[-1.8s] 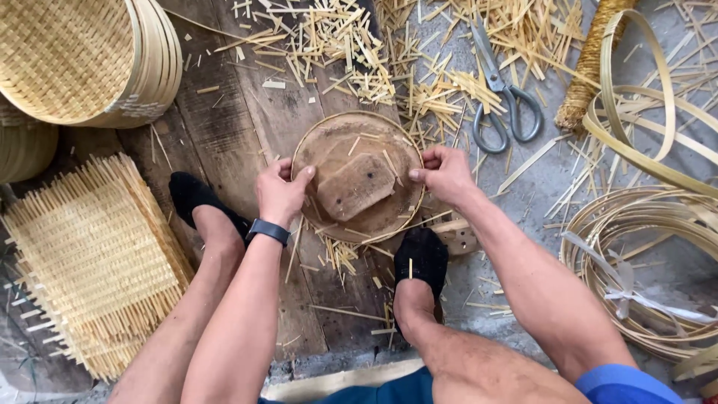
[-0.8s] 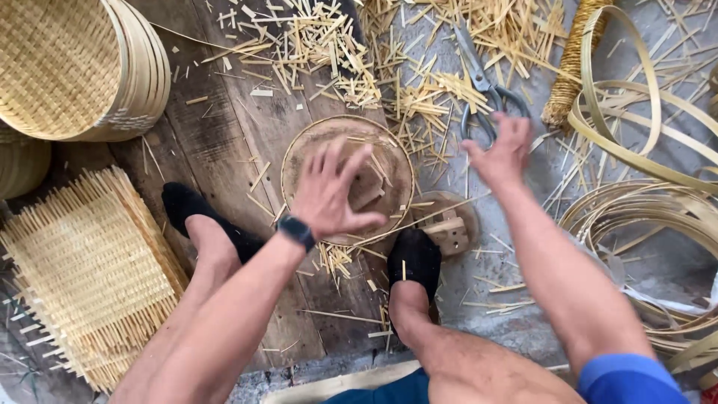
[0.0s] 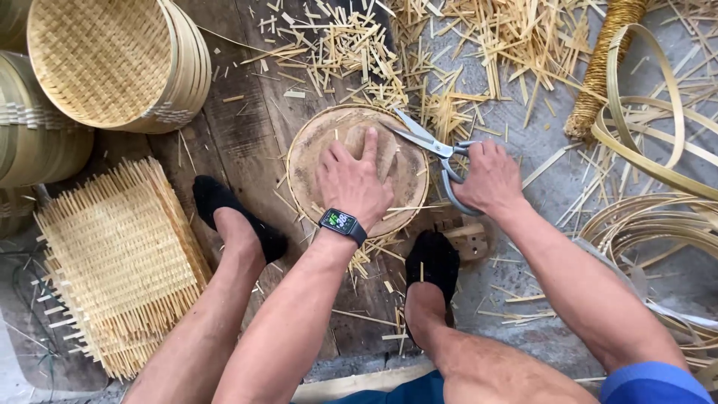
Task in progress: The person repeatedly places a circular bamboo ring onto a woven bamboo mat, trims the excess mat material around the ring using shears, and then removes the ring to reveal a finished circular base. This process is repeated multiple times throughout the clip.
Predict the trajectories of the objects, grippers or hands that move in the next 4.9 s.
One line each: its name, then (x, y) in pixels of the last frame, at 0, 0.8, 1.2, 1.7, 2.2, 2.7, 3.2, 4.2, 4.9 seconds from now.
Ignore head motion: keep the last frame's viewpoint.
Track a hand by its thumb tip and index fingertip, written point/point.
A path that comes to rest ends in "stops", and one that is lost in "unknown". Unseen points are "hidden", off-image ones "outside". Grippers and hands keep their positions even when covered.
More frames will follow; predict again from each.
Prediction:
metal shears: (444, 153) (441, 145) (444, 142) (440, 141) (494, 122) stops
round wooden mold with handle: (358, 171) (355, 176) (354, 175) (364, 180) (369, 177) (369, 175) (360, 182) (365, 154) (371, 174)
round woven bamboo tray: (358, 171) (355, 176) (354, 175) (364, 180) (365, 177) (364, 175) (361, 182) (366, 154) (352, 151)
left hand: (388, 180)/(370, 127) (380, 192)/(367, 139) (376, 195)/(367, 141) (379, 208)/(378, 158) (403, 124)/(397, 112) (411, 126)/(403, 119) (298, 185)/(295, 188) (348, 212)/(350, 212) (313, 222)/(310, 189)
right hand: (447, 175)/(474, 155) (453, 163)/(471, 144) (469, 153)/(475, 147) (461, 151)/(471, 146) (424, 172)/(431, 161) (424, 161)/(431, 162) (420, 194)/(426, 192) (410, 193)/(407, 193) (367, 181)/(399, 149)

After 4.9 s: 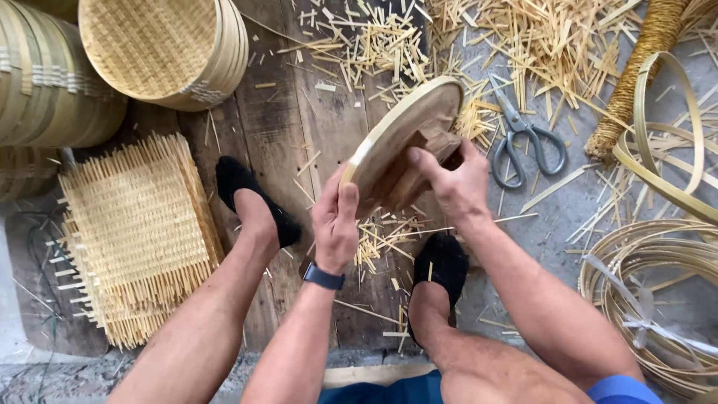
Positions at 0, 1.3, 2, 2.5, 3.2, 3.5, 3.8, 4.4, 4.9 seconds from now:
round wooden mold with handle: (413, 151) (425, 156) (392, 148) (371, 144) stops
round woven bamboo tray: (395, 129) (314, 139) (379, 141) (212, 34) (116, 13) (114, 16) (116, 19) (149, 45) (149, 45)
square woven bamboo mat: (137, 224) (137, 224) (137, 224) (137, 224) (137, 224) (137, 224) (137, 224) (145, 220) (114, 199)
left hand: (353, 190)/(351, 162) (217, 128)/(250, 131) (324, 202)/(313, 174) (224, 124)/(241, 109) (175, 89)/(182, 67) (184, 94)/(188, 70) (191, 88)/(182, 70) (197, 223)/(147, 222) (147, 221)/(122, 210)
right hand: (406, 159)/(438, 134) (456, 195)/(429, 181) (420, 238)/(412, 228) (436, 234)/(432, 223) (423, 251)/(416, 243) stops

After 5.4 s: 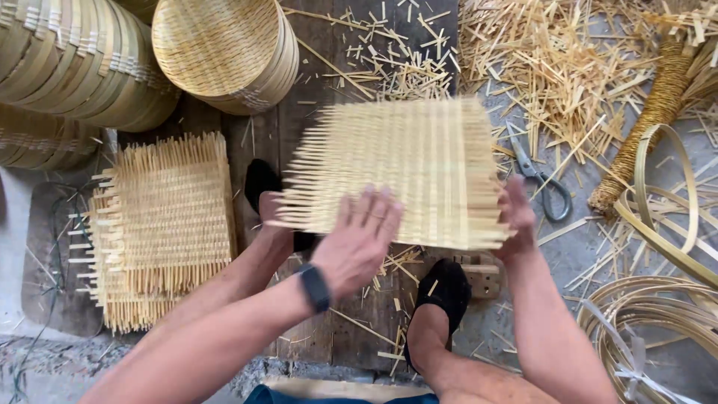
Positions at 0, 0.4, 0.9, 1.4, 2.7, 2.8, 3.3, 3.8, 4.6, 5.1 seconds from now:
square woven bamboo mat: (393, 174) (403, 165) (405, 181) (399, 185) (411, 192) stops
bamboo ring: (666, 191) (666, 191) (666, 191) (695, 182) outside outside (413, 265) (428, 252) (405, 196) (413, 203)
left hand: (367, 242)/(394, 201) (340, 165)/(316, 154) (343, 186)/(340, 184) (343, 187)/(314, 168) (415, 156)/(420, 223) (419, 155)/(424, 217) (374, 146)/(382, 165) (367, 148)/(366, 174) (351, 184)/(345, 181) (354, 188)/(348, 186)
right hand: (515, 180)/(475, 172) (459, 182)/(460, 177) (462, 201)/(462, 197) (646, 180)/(692, 166) (440, 221)/(436, 217) (443, 210)/(441, 204) (555, 152)/(521, 167) (550, 150)/(542, 182) (473, 181)/(478, 171) (480, 180)/(486, 176)

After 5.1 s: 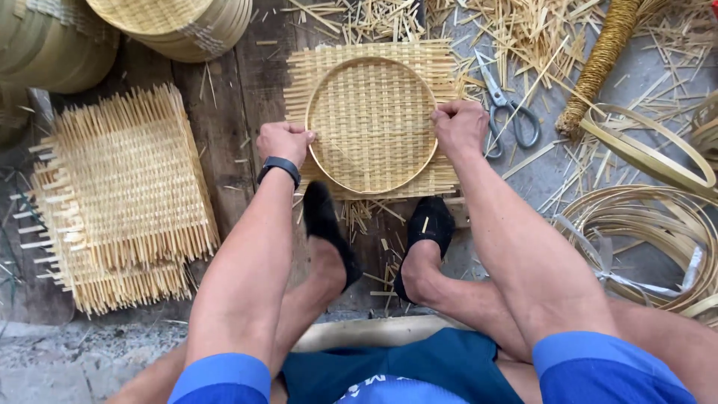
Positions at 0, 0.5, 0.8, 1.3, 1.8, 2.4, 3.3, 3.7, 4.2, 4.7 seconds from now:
square woven bamboo mat: (371, 120) (371, 120) (371, 120) (370, 89) (377, 91) (382, 94) (390, 83) (381, 89) (379, 104) (376, 112)
bamboo ring: (371, 126) (375, 123) (372, 124) (377, 114) (381, 118) (386, 124) (385, 117) (380, 119) (379, 126) (374, 133)
left hand: (310, 135)/(304, 133) (316, 134)/(309, 129) (313, 140)/(305, 135) (371, 61)/(364, 43) (372, 57)/(372, 53) (382, 50)/(382, 44) (379, 51)/(381, 41) (381, 57)/(377, 55) (380, 52)/(368, 74) (352, 52)/(342, 75)
right hand: (436, 112)/(442, 108) (437, 107)/(443, 104) (437, 111)/(442, 109) (354, 198)/(349, 135) (357, 190)/(351, 144) (360, 184)/(353, 140) (346, 171)/(343, 142) (392, 59)/(390, 46) (407, 63)/(406, 74) (411, 65)/(401, 78)

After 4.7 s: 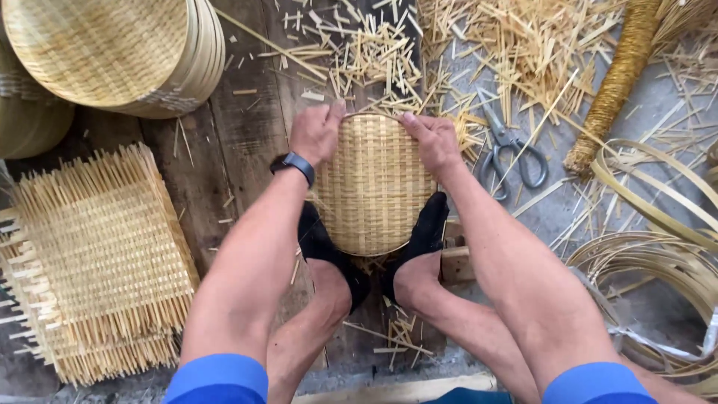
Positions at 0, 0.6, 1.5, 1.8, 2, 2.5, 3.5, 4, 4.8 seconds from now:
metal shears: (503, 139) (503, 139) (527, 142) (439, 188) (439, 171) (446, 153) (443, 161) (443, 178) (440, 151)
round wooden mold with handle: hidden hidden (366, 162) (363, 177) (359, 174) (366, 175) (361, 179) (362, 183) (370, 187)
square woven bamboo mat: (371, 183) (366, 131) (373, 164) (362, 177) (359, 174) (366, 175) (361, 181) (362, 185) (367, 187)
bamboo ring: (371, 184) (366, 131) (366, 162) (363, 177) (359, 174) (366, 175) (361, 179) (362, 183) (370, 187)
left hand: (342, 98)/(333, 120) (377, 116)/(349, 76) (390, 207)/(385, 148) (389, 219)/(391, 158) (399, 193)/(348, 141) (395, 200)/(366, 140) (358, 209)/(392, 163) (387, 201)/(349, 144) (372, 217)/(386, 152)
right hand: (408, 113)/(398, 123) (573, 148)/(574, 157) (504, 177)/(503, 185) (412, 193)/(417, 205) (419, 204)/(428, 198) (454, 171)/(476, 162) (426, 194)/(436, 209) (446, 196)/(471, 185) (454, 165)/(475, 151)

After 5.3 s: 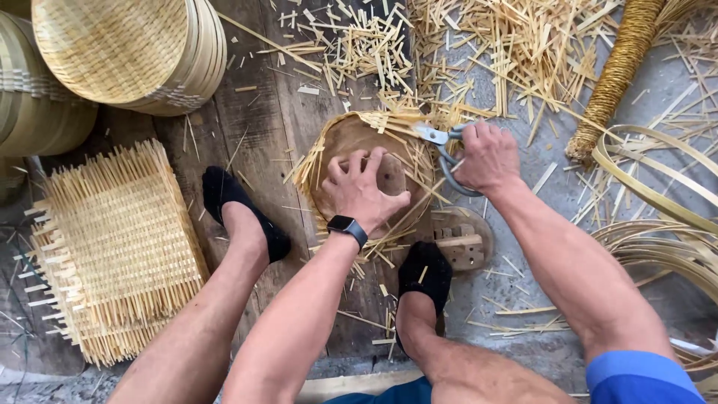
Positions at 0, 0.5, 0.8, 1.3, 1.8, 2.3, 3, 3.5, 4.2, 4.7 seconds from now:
metal shears: (441, 138) (459, 151) (443, 136) (443, 143) (450, 143) (441, 138) (436, 139) (438, 140) (428, 139) (510, 102)
left hand: (403, 194)/(380, 151) (382, 228)/(390, 174) (396, 214)/(385, 167) (373, 229)/(388, 180) (377, 207)/(363, 135) (374, 203)/(365, 136) (399, 193)/(376, 150) (386, 218)/(391, 168) (372, 237)/(398, 190) (391, 216)/(394, 168)
right hand: (465, 150)/(471, 140) (469, 152)/(478, 148) (452, 153)/(469, 138) (465, 151)/(477, 144) (471, 151)/(479, 146) (465, 152)/(472, 138) (457, 152)/(470, 143) (466, 151)/(475, 145) (453, 151)/(462, 131) (490, 133)/(523, 127)

